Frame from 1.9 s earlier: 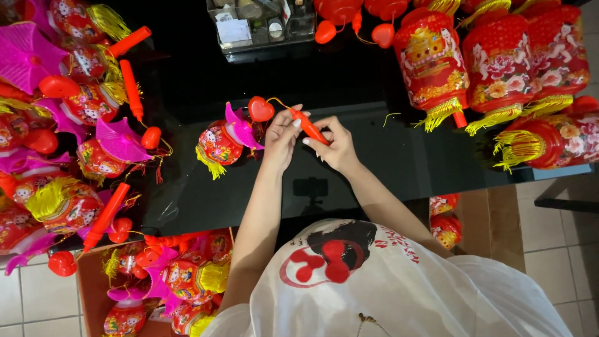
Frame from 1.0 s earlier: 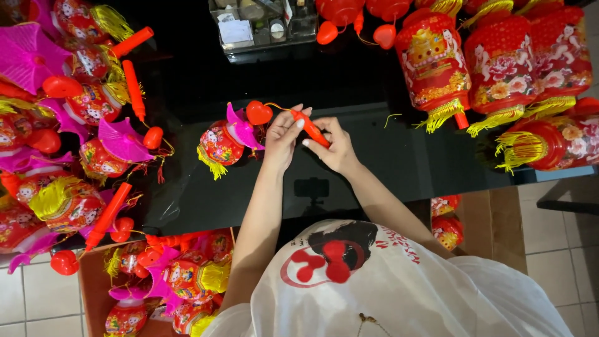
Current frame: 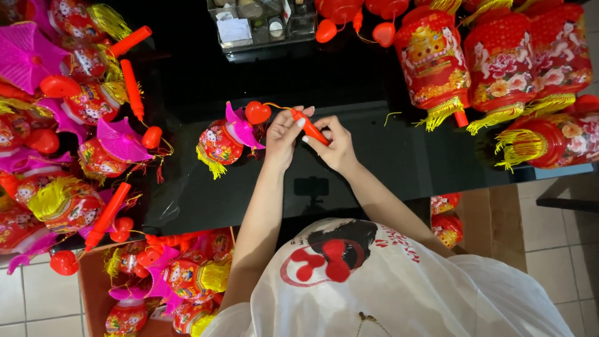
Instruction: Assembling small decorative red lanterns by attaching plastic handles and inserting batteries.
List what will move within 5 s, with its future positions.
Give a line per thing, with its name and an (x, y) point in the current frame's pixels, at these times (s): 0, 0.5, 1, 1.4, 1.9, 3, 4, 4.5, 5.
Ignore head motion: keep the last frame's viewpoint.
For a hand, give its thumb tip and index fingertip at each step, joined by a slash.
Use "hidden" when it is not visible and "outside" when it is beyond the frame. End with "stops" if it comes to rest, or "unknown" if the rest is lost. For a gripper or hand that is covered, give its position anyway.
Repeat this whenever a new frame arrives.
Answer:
small red lantern with pink roof and yellow tassel: (223, 140) (223, 140) (223, 140) (223, 140) (223, 140) (223, 140) (281, 122) (309, 116) (309, 121)
red plastic lantern handle: (311, 128) (311, 130) (312, 128) (310, 131) (316, 136) (324, 142) (345, 119) stops
left hand: (303, 121)/(302, 106) (306, 123)/(302, 108) (306, 124)/(304, 108) (304, 124)/(300, 109) (303, 130)/(302, 111) (309, 135)/(312, 114) (299, 145)/(272, 117) (307, 131)/(297, 107) (308, 140)/(299, 111)
right hand: (308, 138)/(316, 127) (306, 143)/(312, 128) (310, 139)/(316, 130) (315, 130)/(304, 127) (315, 130)/(305, 133) (325, 133)/(316, 142) (347, 111)/(332, 112) (349, 99)/(325, 95) (351, 102)/(326, 101)

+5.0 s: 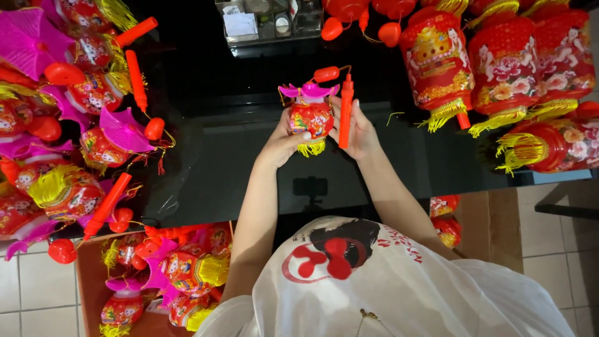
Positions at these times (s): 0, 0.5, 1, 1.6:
small red lantern with pink roof and yellow tassel: (311, 117) (309, 117) (312, 118) (316, 163)
left hand: (309, 136)/(301, 107) (308, 133)/(304, 109) (306, 133)/(302, 106) (302, 178)/(317, 133)
right hand: (354, 99)/(329, 97) (353, 100)/(327, 99) (353, 102)/(329, 100) (350, 169)/(346, 153)

